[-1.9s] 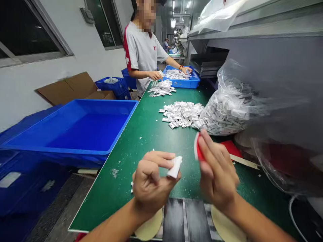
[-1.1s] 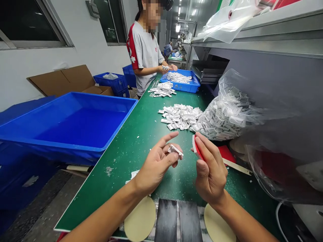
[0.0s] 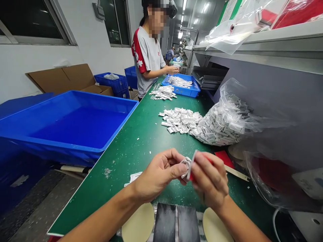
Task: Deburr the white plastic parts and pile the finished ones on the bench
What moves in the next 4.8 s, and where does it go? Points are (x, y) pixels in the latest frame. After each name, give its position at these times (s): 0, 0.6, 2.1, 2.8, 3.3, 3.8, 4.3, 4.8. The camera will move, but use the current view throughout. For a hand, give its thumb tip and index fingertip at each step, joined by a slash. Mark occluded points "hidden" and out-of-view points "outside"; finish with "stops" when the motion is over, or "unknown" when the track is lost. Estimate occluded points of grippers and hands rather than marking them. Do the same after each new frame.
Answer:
red sanding pad: (193, 168) (196, 166) (179, 159) (179, 157) (184, 146) (195, 153) (180, 163) (184, 160)
white plastic part: hidden hidden hidden (154, 161) (173, 149) (171, 152) (169, 157) (169, 152)
left hand: (190, 166)/(187, 167) (176, 171)/(179, 168) (252, 89)/(283, 65) (156, 156)/(160, 157) (175, 143)/(174, 141) (174, 147)/(172, 144) (182, 152)/(176, 151) (172, 144)/(165, 144)
right hand: (195, 170)/(195, 158) (193, 175)/(196, 161) (178, 160)/(180, 157) (179, 159)/(176, 154) (189, 150)/(183, 138) (191, 165)/(193, 149) (183, 163)/(176, 150) (169, 169)/(177, 146)

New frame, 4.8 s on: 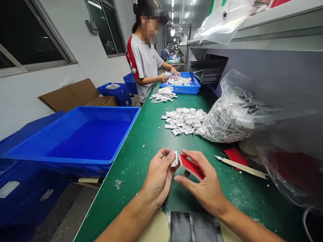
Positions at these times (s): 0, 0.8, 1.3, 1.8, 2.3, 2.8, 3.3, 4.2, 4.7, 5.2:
red sanding pad: (191, 167) (206, 155) (196, 164) (201, 150) (204, 174) (211, 156) (205, 148) (204, 168) (202, 149) (179, 218)
white plastic part: (175, 160) (182, 161) (181, 157) (180, 155) (185, 163) (184, 166) (178, 154) (181, 164) stops
left hand: (177, 151)/(170, 151) (186, 161)/(186, 157) (182, 160)/(184, 157) (183, 155)/(181, 152) (183, 168)/(181, 166) (183, 171)/(181, 172) (182, 153)/(178, 151) (185, 161)/(179, 166) (187, 159)/(179, 165) (185, 162)/(176, 168)
right hand: (176, 178)/(182, 153) (205, 161)/(199, 144) (195, 174)/(187, 152) (201, 159)/(199, 140) (197, 189)/(204, 164) (205, 169)/(210, 154) (200, 161)/(203, 141) (200, 184)/(197, 166) (203, 167)/(195, 148) outside/(181, 211)

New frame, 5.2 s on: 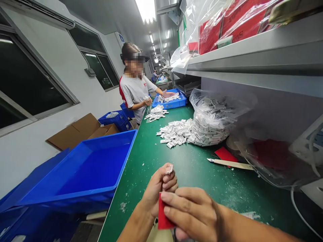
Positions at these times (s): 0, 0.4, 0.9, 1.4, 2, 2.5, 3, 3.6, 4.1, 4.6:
red sanding pad: (165, 211) (188, 153) (182, 154) (182, 161) (181, 169) (185, 168) (183, 153) (174, 156) (172, 176) (187, 149)
white plastic part: (169, 169) (167, 167) (175, 177) (200, 181) hidden hidden hidden hidden hidden hidden
white plastic part: hidden hidden hidden hidden hidden (164, 205) (167, 170) (170, 179) (165, 178) (162, 170)
left hand: (172, 168)/(167, 175) (169, 163)/(169, 160) (178, 169)/(181, 172) (208, 183)/(211, 174) (165, 185)/(169, 174) (167, 198)/(162, 200) (168, 165)/(170, 165) (171, 175)/(176, 176) (166, 177)/(166, 178) (164, 168)/(161, 165)
right hand: (182, 235)/(168, 207) (197, 158)/(183, 150) (184, 156)/(181, 151) (180, 171)/(182, 166) (182, 174)/(182, 167) (182, 172)/(181, 161) (188, 161)/(181, 146) (185, 166)/(174, 157) (177, 183)/(167, 169) (187, 153)/(187, 139)

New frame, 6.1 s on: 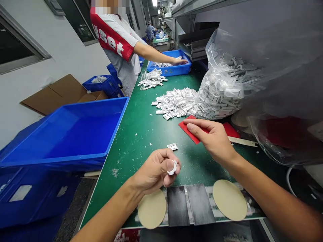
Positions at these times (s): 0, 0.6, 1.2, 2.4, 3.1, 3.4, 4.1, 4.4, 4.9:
red sanding pad: (192, 129) (189, 136) (172, 227) (180, 140) (179, 136) (180, 147) (191, 125) (192, 122) (183, 133)
white plastic part: (172, 167) (172, 163) (168, 154) (160, 149) (167, 147) (191, 138) hidden hidden hidden
white plastic part: (173, 147) (173, 147) (173, 147) (173, 147) (173, 147) (173, 147) (172, 145) (167, 131) (174, 141)
left hand: (174, 159)/(173, 165) (174, 155)/(175, 159) (170, 147)/(172, 153) (161, 149)/(167, 143) (168, 149)/(168, 147) (198, 133)/(193, 132) (175, 144)/(174, 146) (169, 135)/(169, 124) (168, 137)/(171, 136)
right hand: (188, 126)/(183, 123) (188, 128)/(182, 126) (190, 232)/(168, 239) (182, 134)/(177, 133) (178, 135)/(175, 131) (176, 140)/(177, 138) (191, 119)/(190, 117) (194, 116)/(189, 118) (179, 144)/(173, 135)

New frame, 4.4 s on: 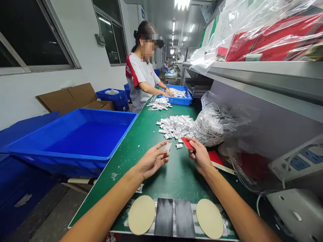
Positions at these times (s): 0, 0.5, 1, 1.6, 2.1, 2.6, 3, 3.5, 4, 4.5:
red sanding pad: (188, 143) (180, 149) (178, 149) (184, 145) (190, 142) (181, 146) (190, 144) (180, 155) (192, 141) (183, 145)
white plastic part: (168, 147) (171, 156) (174, 157) (170, 155) (166, 152) (170, 155) (173, 156) (179, 175) (175, 162) (168, 155)
left hand: (170, 149)/(171, 141) (170, 150)/(171, 150) (171, 157)/(174, 153) (168, 156)/(169, 156) (165, 155)/(164, 155) (172, 155)/(171, 153) (174, 156)/(175, 157) (182, 169)/(183, 174) (175, 160)/(178, 161) (167, 159)/(169, 156)
right hand: (190, 139)/(186, 140) (177, 157)/(173, 149) (176, 159)/(169, 152) (182, 149)/(180, 142) (185, 147)/(183, 142) (176, 157)/(171, 152) (190, 146)/(184, 143) (184, 150)/(181, 146) (193, 139)/(189, 136) (179, 153)/(175, 146)

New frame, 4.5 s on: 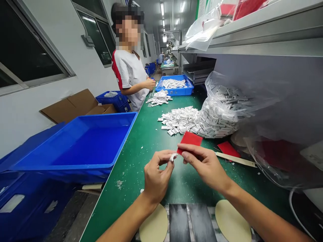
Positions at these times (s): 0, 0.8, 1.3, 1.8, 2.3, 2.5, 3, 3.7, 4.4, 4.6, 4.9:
red sanding pad: (189, 144) (193, 142) (189, 147) (188, 155) (186, 161) (195, 142) (189, 154) (186, 157) (191, 152) (189, 162) (190, 150)
white plastic part: (174, 157) (174, 162) (172, 164) (173, 165) (171, 167) (170, 165) (173, 166) (182, 173) (183, 176) (186, 179) (175, 164)
left hand: (173, 162)/(174, 159) (173, 165)/(171, 163) (171, 168)/(170, 168) (171, 167)/(170, 168) (170, 168)/(169, 169) (169, 168)/(168, 169) (172, 169)/(170, 168) (183, 164)/(184, 174) (184, 170)/(184, 183) (185, 170)/(187, 179) (175, 167)/(181, 164)
right hand: (186, 155)/(179, 146) (192, 145)/(184, 141) (189, 152)/(182, 144) (188, 164)/(178, 152) (186, 172)/(174, 163) (190, 150)/(182, 140) (182, 167)/(174, 161) (190, 158)/(178, 154) (193, 152)/(181, 150) (191, 159)/(180, 157) (190, 154)/(181, 148)

